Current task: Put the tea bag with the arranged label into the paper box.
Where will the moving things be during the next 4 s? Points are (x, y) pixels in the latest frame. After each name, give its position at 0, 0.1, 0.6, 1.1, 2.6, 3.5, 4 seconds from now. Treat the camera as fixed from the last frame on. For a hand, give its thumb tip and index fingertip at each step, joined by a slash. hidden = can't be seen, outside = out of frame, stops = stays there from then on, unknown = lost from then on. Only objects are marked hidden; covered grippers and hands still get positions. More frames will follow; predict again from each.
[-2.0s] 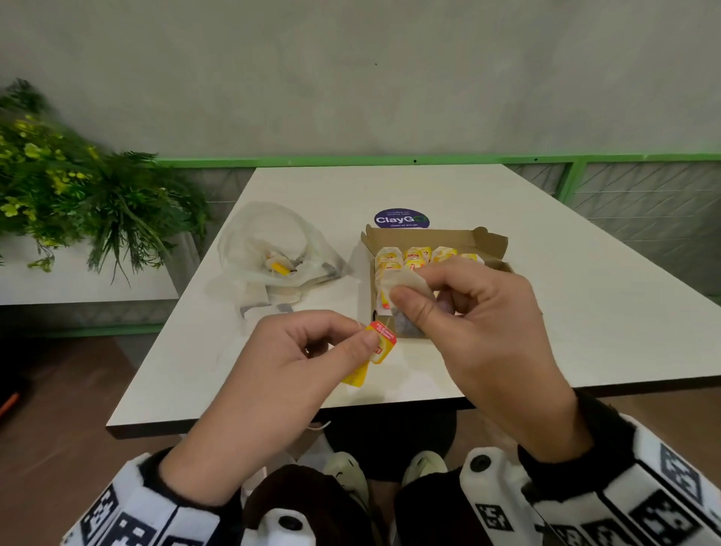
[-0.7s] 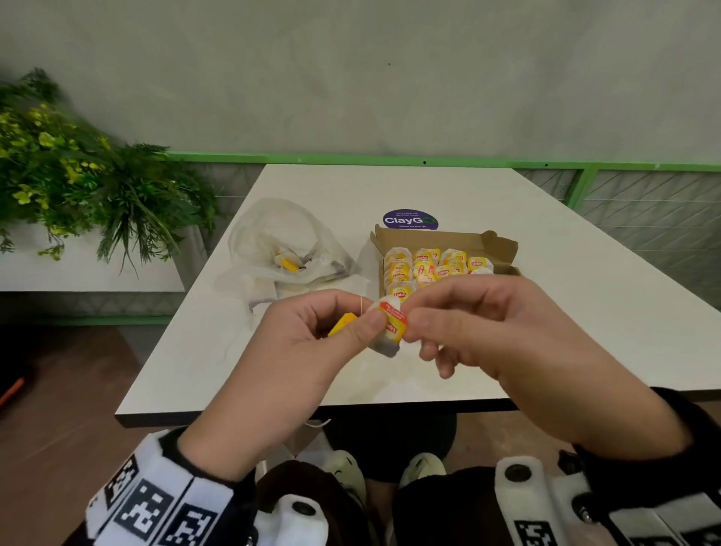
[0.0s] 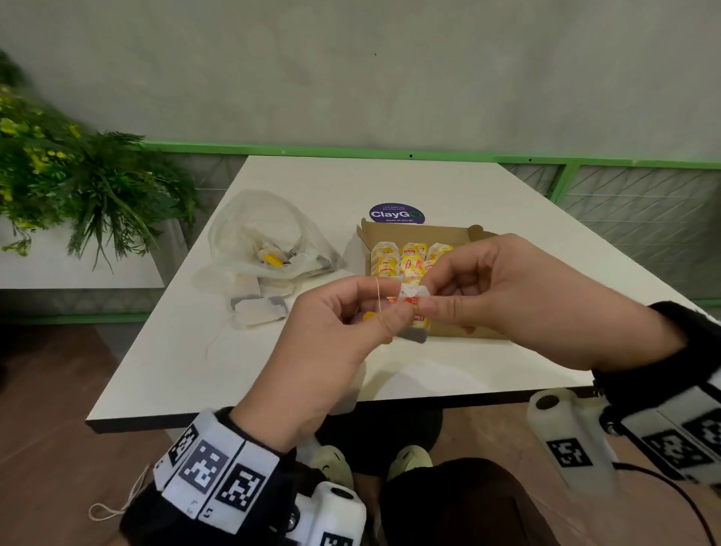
tea bag with yellow label: (413, 313) (416, 321) (415, 323) (500, 264) (470, 279) stops
tea bag with yellow label: (347, 394) (342, 399) (345, 384) (328, 358) (375, 333) (405, 344) (394, 339)
left hand: (406, 311)/(407, 295) (404, 312)/(417, 298) (414, 316)/(406, 309) (354, 272)/(362, 275) (312, 249)/(331, 261) (389, 325)/(388, 280) (412, 325)/(385, 291)
right hand: (416, 309)/(419, 306) (416, 310)/(414, 304) (427, 314)/(431, 314) (501, 255)/(508, 259) (354, 328)/(349, 331) (400, 331)/(387, 303) (411, 344)/(397, 322)

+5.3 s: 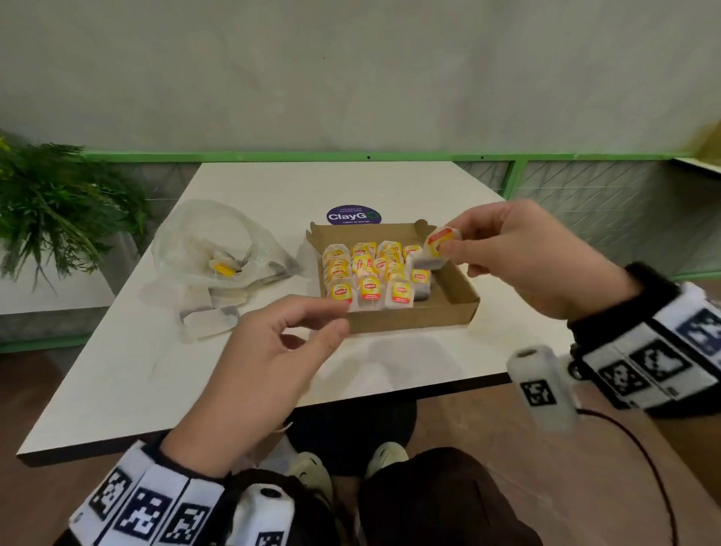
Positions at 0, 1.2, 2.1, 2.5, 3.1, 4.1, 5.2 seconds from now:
tea bag with yellow label: (433, 251) (398, 280) hidden hidden hidden hidden hidden
white tea bag: (210, 323) hidden (204, 308) (419, 249) (426, 282) hidden hidden
white tea bag: (223, 297) (223, 297) (223, 297) (213, 294) (232, 317) (424, 283) (424, 289)
left hand: (345, 324)/(351, 307) (183, 345)/(192, 331) (201, 307)/(227, 301) (227, 332)/(229, 308) (228, 327)/(213, 346) (423, 255)/(436, 264) (331, 283)/(326, 290)
right hand: (440, 251)/(438, 251) (229, 324)/(210, 312) (224, 308)/(225, 298) (425, 249)/(431, 246) (434, 297)/(431, 285) (467, 271)/(451, 252) (414, 309)/(421, 266)

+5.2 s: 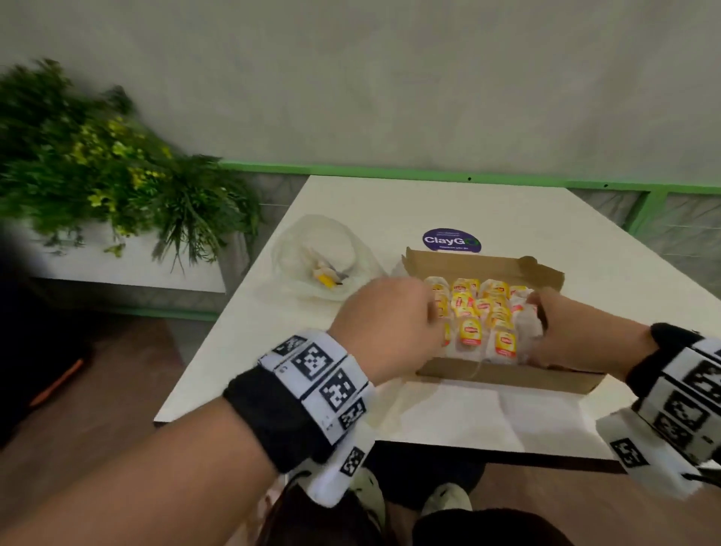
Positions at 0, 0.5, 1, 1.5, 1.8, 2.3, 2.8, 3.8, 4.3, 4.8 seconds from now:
white tea bag: (528, 334) hidden hidden hidden hidden hidden hidden (523, 349) stops
clear plastic zip bag: (323, 259) (333, 254) (333, 295) (341, 269) (332, 269) (318, 261) (341, 262) stops
bunch of tea bags: (327, 274) (327, 274) (325, 334) (329, 289) (341, 288) (355, 280) (377, 312) (321, 329) (300, 321) (287, 318)
left hand: (433, 318)/(426, 323) (291, 258)/(286, 269) (286, 194)/(287, 172) (278, 302)/(273, 258) (265, 287)/(274, 263) (246, 264)/(257, 258) (287, 259)/(280, 210) (329, 324)/(330, 312) (312, 318)/(311, 308) (296, 320)/(301, 301)
right hand: (517, 358)/(530, 310) (342, 260)/(332, 276) (291, 320)/(288, 311) (296, 247)/(283, 281) (297, 248)/(295, 260) (315, 267)/(323, 257) (343, 294)/(340, 283) (334, 353)/(337, 344) (375, 346)/(373, 343) (362, 350)/(355, 349)

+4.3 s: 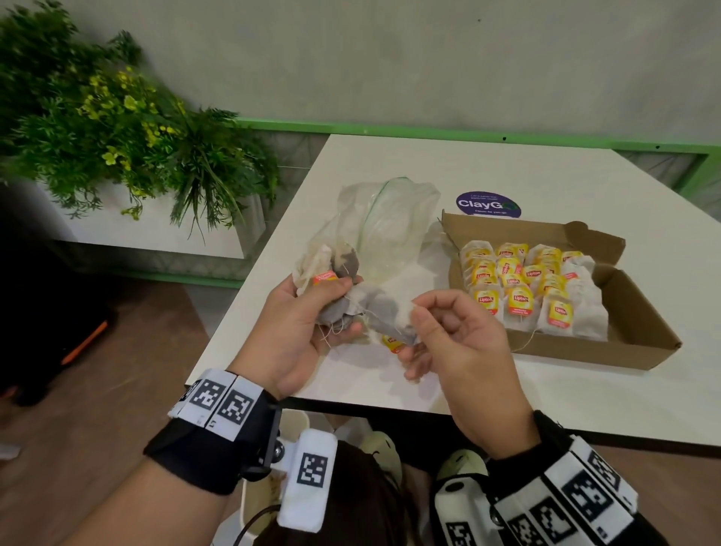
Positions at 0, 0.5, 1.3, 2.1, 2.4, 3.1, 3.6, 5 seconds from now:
bunch of tea bags: (331, 286) (318, 282) (317, 279) (328, 283) (336, 289) (304, 280) (309, 277) (319, 283)
tea bag with yellow label: (392, 317) (407, 326) (393, 296) (405, 287) (384, 302) (347, 279) (349, 277) (363, 295)
left hand: (348, 282)/(347, 271) (334, 284)/(337, 263) (333, 273)/(338, 269) (345, 276)/(345, 264) (376, 300)/(362, 278) (339, 280)/(337, 265) (342, 277)/(339, 265) (355, 296)/(353, 273)
right hand: (419, 314)/(417, 311) (407, 317)/(402, 316) (404, 288)/(400, 279) (412, 282)/(404, 263) (374, 294)/(375, 272) (354, 338)/(358, 322) (352, 323)/(360, 312) (397, 254)/(389, 246)

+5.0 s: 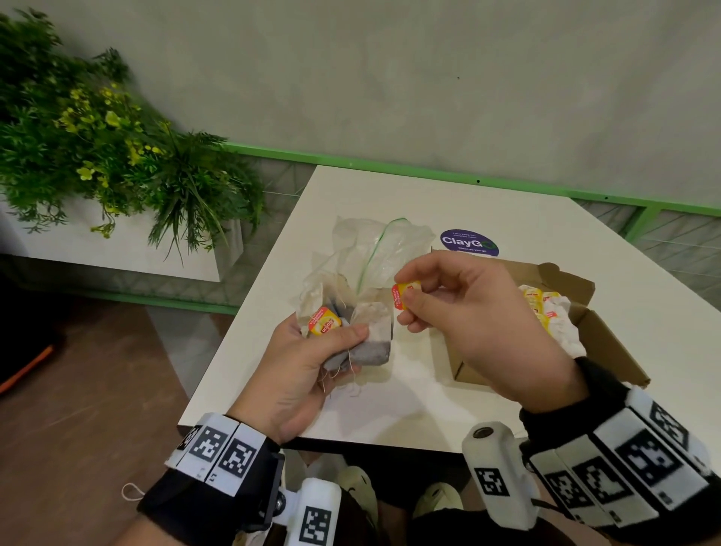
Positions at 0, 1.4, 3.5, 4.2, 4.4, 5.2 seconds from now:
bunch of tea bags: (330, 320) (332, 320) (344, 326) (346, 331) (346, 334) (360, 348)
tea bag with yellow label: (373, 332) (378, 344) (577, 327) (579, 317) stops
left hand: (365, 333)/(361, 309) (376, 348)/(367, 318) (368, 341)/(355, 316) (380, 334)/(370, 321) (378, 337)/(368, 325) (391, 358)/(387, 343)
right hand: (407, 294)/(400, 286) (390, 310)/(407, 297) (589, 310)/(576, 307) (595, 323)/(590, 320) (479, 293)/(487, 297) (368, 336)/(360, 344)

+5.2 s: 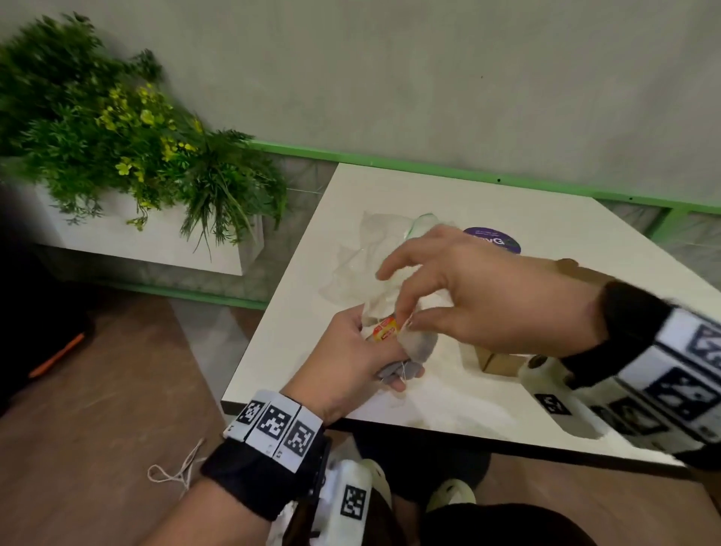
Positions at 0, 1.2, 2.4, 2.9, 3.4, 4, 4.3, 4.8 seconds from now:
bunch of tea bags: (392, 334) (383, 333) (378, 334) (370, 331) (373, 326) stops
white tea bag: (419, 334) (527, 227) (677, 221) (651, 319) (627, 329) (628, 334) stops
white tea bag: hidden (440, 359) (440, 359) (440, 359) (440, 359) (440, 359) (435, 376) (441, 376)
left hand: (422, 345)/(418, 331) (410, 327)/(409, 308) (396, 311)/(406, 323) (389, 315)/(388, 315) (390, 302)/(393, 305) (392, 308)/(386, 316) (389, 304)/(366, 287) (381, 320)/(363, 290)
right hand: (403, 322)/(395, 329) (515, 208)/(515, 203) (667, 205)/(666, 201) (643, 306)/(635, 300) (613, 315)/(606, 313) (573, 283)/(565, 284) (424, 379)/(450, 398) (440, 385)/(445, 381)

